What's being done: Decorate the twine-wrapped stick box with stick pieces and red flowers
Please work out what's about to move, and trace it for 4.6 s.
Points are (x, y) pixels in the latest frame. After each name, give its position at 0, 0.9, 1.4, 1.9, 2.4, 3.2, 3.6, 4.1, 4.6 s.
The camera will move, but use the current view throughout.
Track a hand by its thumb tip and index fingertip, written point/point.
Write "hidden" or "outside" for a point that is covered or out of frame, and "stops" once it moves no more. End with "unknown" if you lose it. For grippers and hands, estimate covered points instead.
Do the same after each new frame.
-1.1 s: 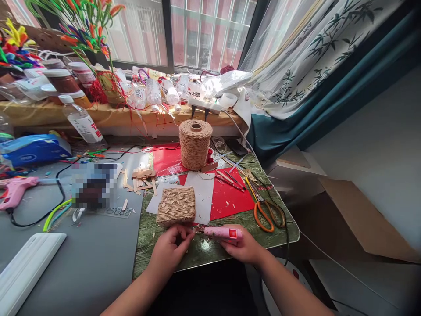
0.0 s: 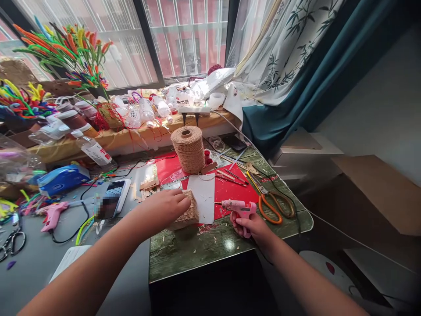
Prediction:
pink hot glue gun with red label: (241, 209) (240, 209) (239, 208) (240, 206) (239, 205) (239, 206) (226, 225) (224, 231) (222, 231)
left hand: (178, 206)/(181, 211) (180, 209)/(188, 215) (175, 204)/(184, 201) (177, 215)/(184, 208) (193, 239)/(201, 230) (196, 232)/(197, 232) stops
right hand: (235, 220)/(234, 222) (235, 220)/(234, 221) (234, 219)/(234, 222) (236, 217)/(235, 218) (236, 217)/(234, 217) (236, 218)/(234, 219) (227, 240)/(214, 228) (225, 243)/(212, 235) (224, 245)/(207, 233)

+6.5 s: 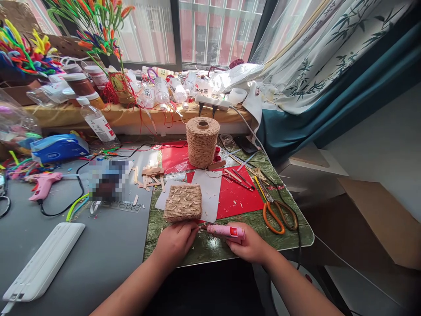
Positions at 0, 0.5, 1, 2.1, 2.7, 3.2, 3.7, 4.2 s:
pink hot glue gun with red label: hidden (228, 231) (245, 211) stops
left hand: (196, 230)/(197, 228) (195, 229)/(197, 227) (195, 239)/(196, 241) (180, 193)/(177, 197) (194, 185)/(186, 191) (197, 185)/(189, 190) stops

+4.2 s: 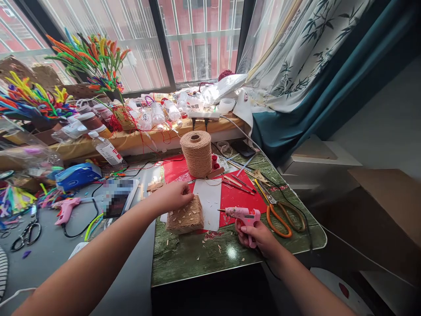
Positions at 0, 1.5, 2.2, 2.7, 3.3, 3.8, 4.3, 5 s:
left hand: (193, 196)/(186, 200) (194, 197)/(187, 200) (192, 196)/(186, 200) (171, 183)/(172, 184) (136, 197)/(133, 196) (172, 240)/(178, 234) (204, 251)/(209, 246) (181, 226)/(181, 193)

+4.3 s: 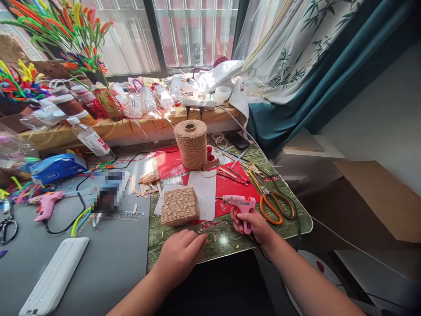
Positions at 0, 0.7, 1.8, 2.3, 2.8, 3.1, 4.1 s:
twine-wrapped stick box: (180, 205) (179, 204) (172, 191) (166, 197) (167, 201) (156, 197) (151, 191)
left hand: (200, 241)/(205, 235) (177, 218)/(176, 184) (170, 207)/(156, 182) (152, 218)/(159, 192) (160, 219)/(151, 187) (159, 209)/(136, 178) (151, 205)/(135, 178)

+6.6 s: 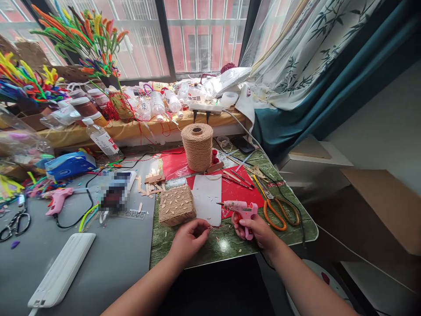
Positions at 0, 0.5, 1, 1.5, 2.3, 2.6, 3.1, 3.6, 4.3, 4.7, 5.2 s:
pink hot glue gun with red label: (242, 209) (234, 225) (232, 223) (232, 224) (232, 224) (232, 224) (233, 223) (233, 222) (236, 221) (240, 217) (240, 218)
left hand: (210, 230)/(210, 228) (207, 227)/(206, 225) (207, 227)/(205, 224) (207, 228)/(204, 223) (206, 228)/(203, 224) (206, 228)/(203, 223) (206, 226)/(204, 224) (206, 226)/(205, 225) (206, 229)/(203, 223) (198, 229)/(202, 227) (199, 234)/(205, 229)
right hand: (240, 222)/(237, 222) (232, 241)/(225, 235) (231, 239)/(225, 234) (230, 239)/(220, 231) (230, 239)/(217, 228) (230, 238)/(217, 226) (230, 238)/(224, 235) (230, 238)/(228, 234) (231, 235)/(225, 230) (236, 231)/(225, 222) (236, 233)/(228, 227)

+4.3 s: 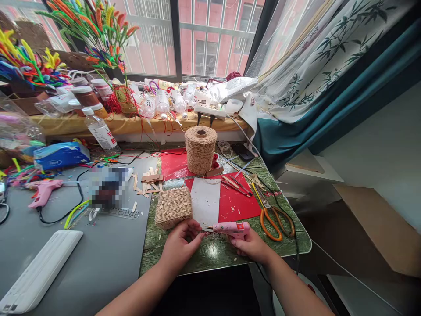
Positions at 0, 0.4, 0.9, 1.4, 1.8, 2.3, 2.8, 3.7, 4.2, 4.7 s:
pink hot glue gun with red label: (234, 228) (238, 224) (238, 225) (238, 226) (237, 226) (237, 226) (236, 226) (239, 226) (243, 218) (241, 220)
tiny wooden stick piece: (204, 232) (199, 230) (204, 233) (210, 226) (210, 225) (209, 226) (209, 226) (208, 227) (202, 234) (160, 200)
left hand: (203, 234)/(200, 227) (195, 233)/(199, 231) (196, 239)/(202, 234) (209, 230)/(208, 221) (208, 230)/(208, 223) (208, 229)/(208, 224) (207, 229)/(208, 226) (207, 229)/(206, 226) (198, 239)/(200, 235) (159, 204)/(157, 199)
right hand: (229, 242)/(222, 236) (234, 238)/(223, 228) (233, 240)/(225, 234) (235, 241)/(233, 241) (234, 241)/(235, 243) (233, 241)/(234, 241) (233, 241)/(234, 242) (236, 241)/(234, 243) (240, 232)/(236, 233) (239, 233)/(235, 233)

